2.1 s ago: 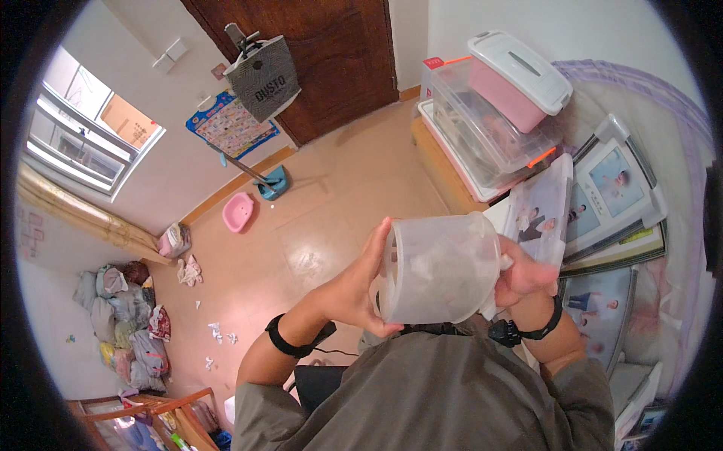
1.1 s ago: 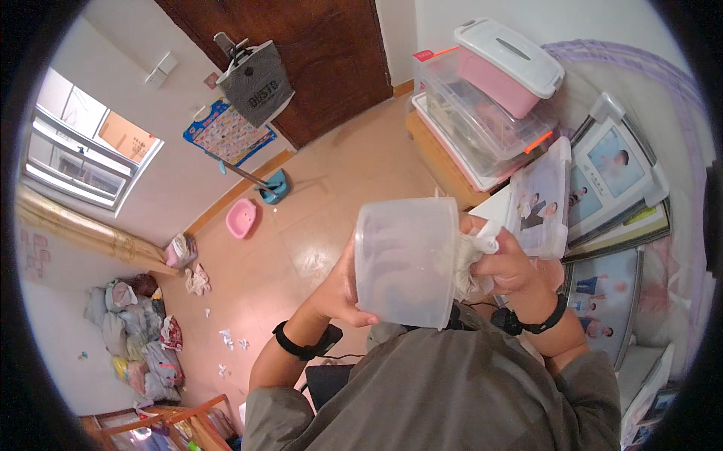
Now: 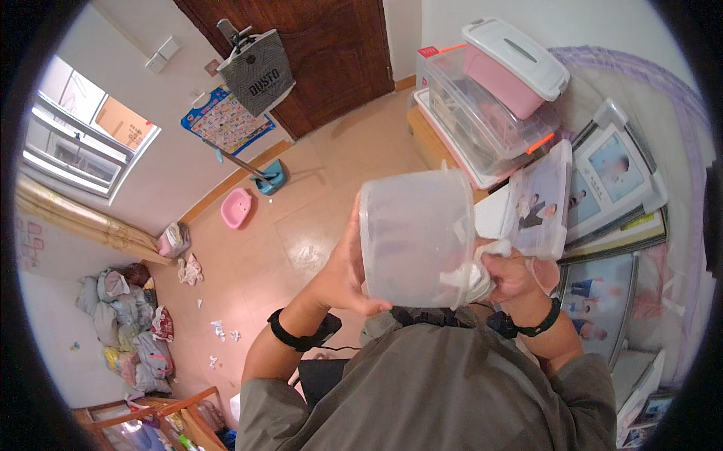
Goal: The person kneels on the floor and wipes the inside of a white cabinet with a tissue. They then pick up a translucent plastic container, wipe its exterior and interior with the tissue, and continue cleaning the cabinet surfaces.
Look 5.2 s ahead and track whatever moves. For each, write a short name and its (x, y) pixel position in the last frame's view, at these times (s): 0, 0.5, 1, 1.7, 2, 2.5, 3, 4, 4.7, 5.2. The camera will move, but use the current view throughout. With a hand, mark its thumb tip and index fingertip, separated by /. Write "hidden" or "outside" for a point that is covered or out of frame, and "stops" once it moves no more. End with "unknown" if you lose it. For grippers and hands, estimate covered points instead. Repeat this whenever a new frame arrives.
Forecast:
translucent plastic container: (417, 239) (402, 213) (411, 220) (413, 229) (421, 237) (413, 226) (407, 218) (396, 205) (400, 200) (395, 196)
crumpled white tissue: (474, 274) (447, 228) (478, 202) (477, 209) (504, 174) (494, 218) (452, 221) (474, 232) (459, 221) (474, 218)
left hand: (389, 307)/(367, 193) (396, 280)/(340, 175) (404, 289)/(349, 179) (402, 294)/(352, 185) (400, 302)/(356, 187) (398, 293)/(358, 183) (404, 277)/(351, 180) (364, 232)/(370, 193) (384, 232)/(368, 180) (379, 232)/(354, 177)
right hand: (484, 253)/(455, 244) (453, 239)/(446, 209) (465, 207)/(475, 188) (464, 217)/(471, 201) (491, 183)/(498, 162) (484, 225)/(499, 207) (451, 244)/(445, 227) (469, 220)/(457, 214) (452, 221)/(467, 210) (466, 219)/(476, 201)

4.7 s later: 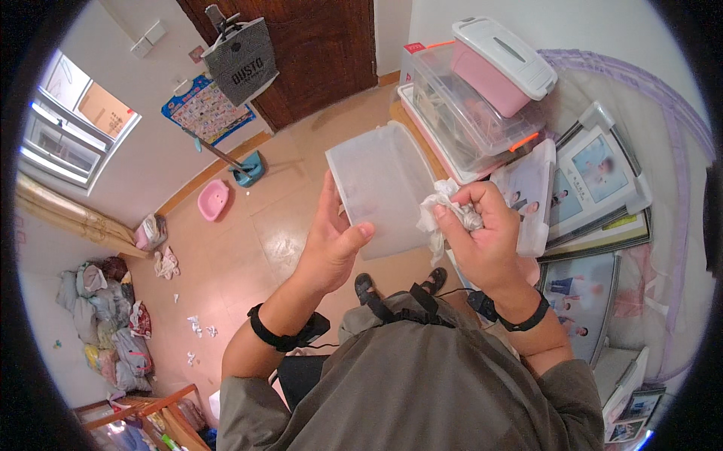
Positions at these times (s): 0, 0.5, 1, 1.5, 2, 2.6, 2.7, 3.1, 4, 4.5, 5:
translucent plastic container: (384, 189) (379, 186) (392, 193) (384, 182) (358, 172) (382, 180) (380, 182) (383, 201) (371, 192) (358, 182) (366, 182)
crumpled white tissue: (445, 213) (461, 210) (485, 189) (456, 173) (439, 233) (421, 220) (411, 229) (429, 204) (390, 221) (408, 229) (391, 218)
left hand: (369, 222)/(351, 168) (363, 222)/(336, 166) (387, 239)/(325, 169) (393, 248)/(311, 164) (373, 241)/(285, 163) (396, 256)/(343, 166) (395, 255)/(350, 176) (386, 249)/(359, 204) (340, 190)/(365, 193) (295, 177)/(359, 175) (302, 180)/(364, 176)
right hand: (439, 212)/(453, 202) (454, 211)/(463, 192) (480, 167)/(489, 166) (446, 163)/(466, 156) (432, 242)/(441, 219) (416, 231)/(422, 208) (407, 244)/(405, 227) (423, 216)/(421, 201) (395, 247)/(385, 223) (399, 235)/(394, 219) (390, 236)/(385, 224)

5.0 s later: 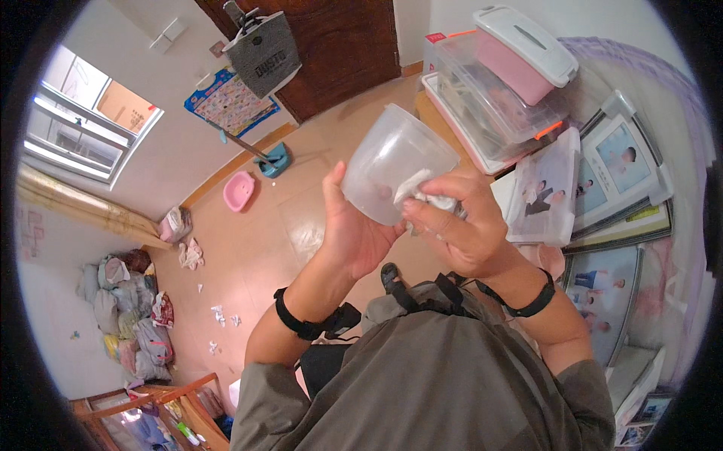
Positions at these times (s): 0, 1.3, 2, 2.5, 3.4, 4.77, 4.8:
translucent plastic container: (398, 162) (428, 203) (424, 199) (379, 158) (387, 155) (400, 168) (405, 178)
crumpled white tissue: (424, 195) (443, 233) (442, 227) (454, 183) (464, 189) (483, 164) (488, 166)
left hand: (334, 159)/(395, 157) (371, 170)/(434, 192) (370, 168)/(429, 188) (325, 161)/(388, 157) (318, 159)/(385, 153) (323, 168)/(375, 173) (319, 171)/(357, 164)
right hand: (423, 214)/(419, 200) (490, 273)/(423, 243) (472, 258)/(425, 232) (444, 177)/(451, 167) (433, 177)/(444, 170) (458, 164)/(445, 152) (459, 170)/(447, 158)

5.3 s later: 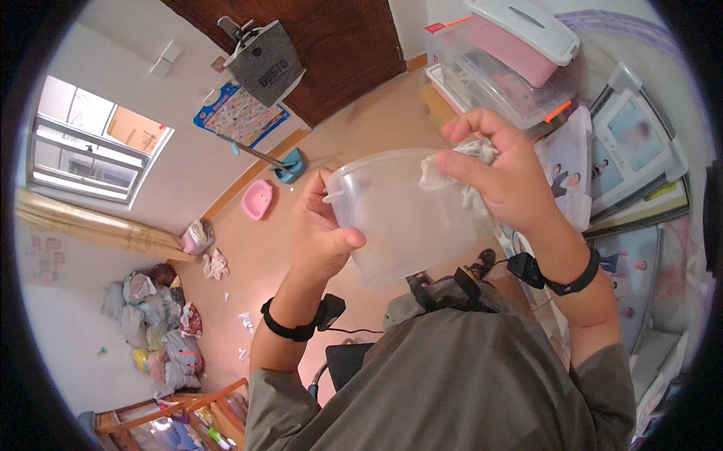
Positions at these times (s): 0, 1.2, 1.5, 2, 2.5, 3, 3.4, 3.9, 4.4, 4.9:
translucent plastic container: (407, 216) (407, 233) (411, 247) (415, 256) (422, 252) (402, 255) (415, 265) (410, 252) (427, 243) (424, 245)
crumpled white tissue: (463, 163) (445, 194) (428, 199) (443, 205) (478, 204) (503, 210) (463, 220) (523, 211) (518, 195) (452, 179)
left hand: (362, 240)/(343, 189) (358, 221)/(356, 206) (403, 226)/(367, 220) (403, 222)/(374, 229) (385, 215)/(374, 218) (329, 220)/(332, 219) (392, 237)/(363, 236) (385, 224)/(357, 228) (383, 203)/(374, 213) (379, 205)/(388, 206)
right hand: (438, 171)/(439, 153) (447, 194)/(449, 186) (433, 200)/(427, 187) (440, 210)/(429, 193) (475, 216)/(464, 200) (485, 216)/(478, 203) (452, 219)/(446, 209) (558, 191)/(505, 146) (545, 145)/(530, 115) (454, 203)/(448, 172)

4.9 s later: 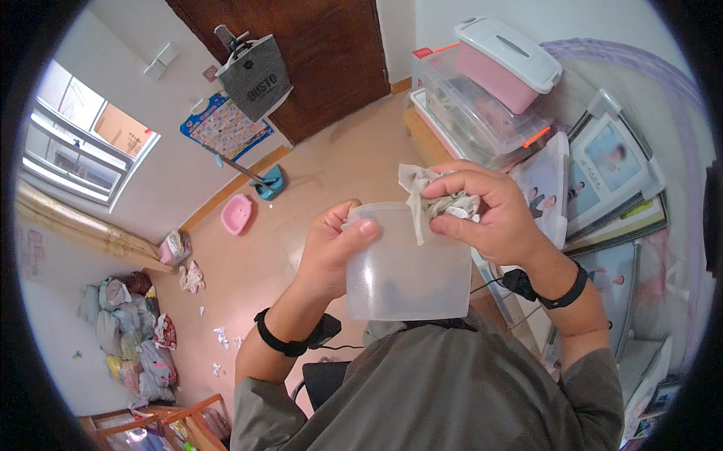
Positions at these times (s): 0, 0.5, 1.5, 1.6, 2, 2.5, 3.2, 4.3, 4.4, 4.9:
translucent plastic container: (408, 262) (399, 254) (387, 219) (404, 238) (455, 299) (469, 302) (458, 207) (435, 215) (436, 211) (433, 222)
crumpled white tissue: (436, 201) (431, 199) (473, 182) (473, 179) (437, 261) (464, 261) (558, 214) (543, 169) (543, 167) (518, 175)
left hand: (368, 223)/(375, 224) (379, 221)/(353, 227) (303, 182)/(327, 167) (315, 190)/(331, 164) (425, 295)/(421, 272) (438, 318)/(471, 274) (423, 199)/(436, 199) (375, 193)/(409, 191) (380, 196)/(410, 190) (372, 190)/(407, 189)
right hand: (437, 222)/(432, 194) (432, 210)/(427, 197) (466, 197)/(464, 180) (467, 193)/(467, 176) (433, 268)/(432, 265) (465, 258)/(462, 253) (561, 216)/(560, 199) (529, 176)/(535, 168) (528, 177)/(534, 168) (501, 185)/(507, 169)

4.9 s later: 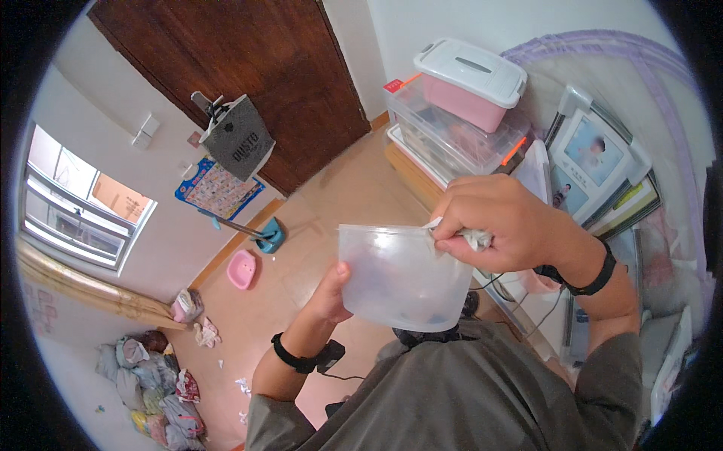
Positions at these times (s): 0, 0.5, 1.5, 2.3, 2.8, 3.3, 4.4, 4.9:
translucent plastic container: (404, 276) (386, 255) (390, 250) (392, 250) (369, 235) (390, 249) (352, 265) (374, 294)
crumpled white tissue: (463, 235) (462, 202) (476, 147) (442, 190) (461, 219) (452, 206) (483, 250) (436, 263)
left hand: (340, 261)/(380, 246) (355, 232)/(385, 229) (341, 259)/(382, 204) (358, 273)/(345, 190) (318, 256)/(351, 193) (334, 265)/(366, 212) (278, 254)/(343, 207) (318, 257)/(367, 237)
right hand: (447, 247)/(450, 232) (440, 223)/(436, 202) (491, 128)/(474, 112) (436, 194)/(430, 183) (446, 225)/(446, 211) (440, 207)/(439, 194) (490, 234)/(479, 229) (452, 212)/(404, 240)

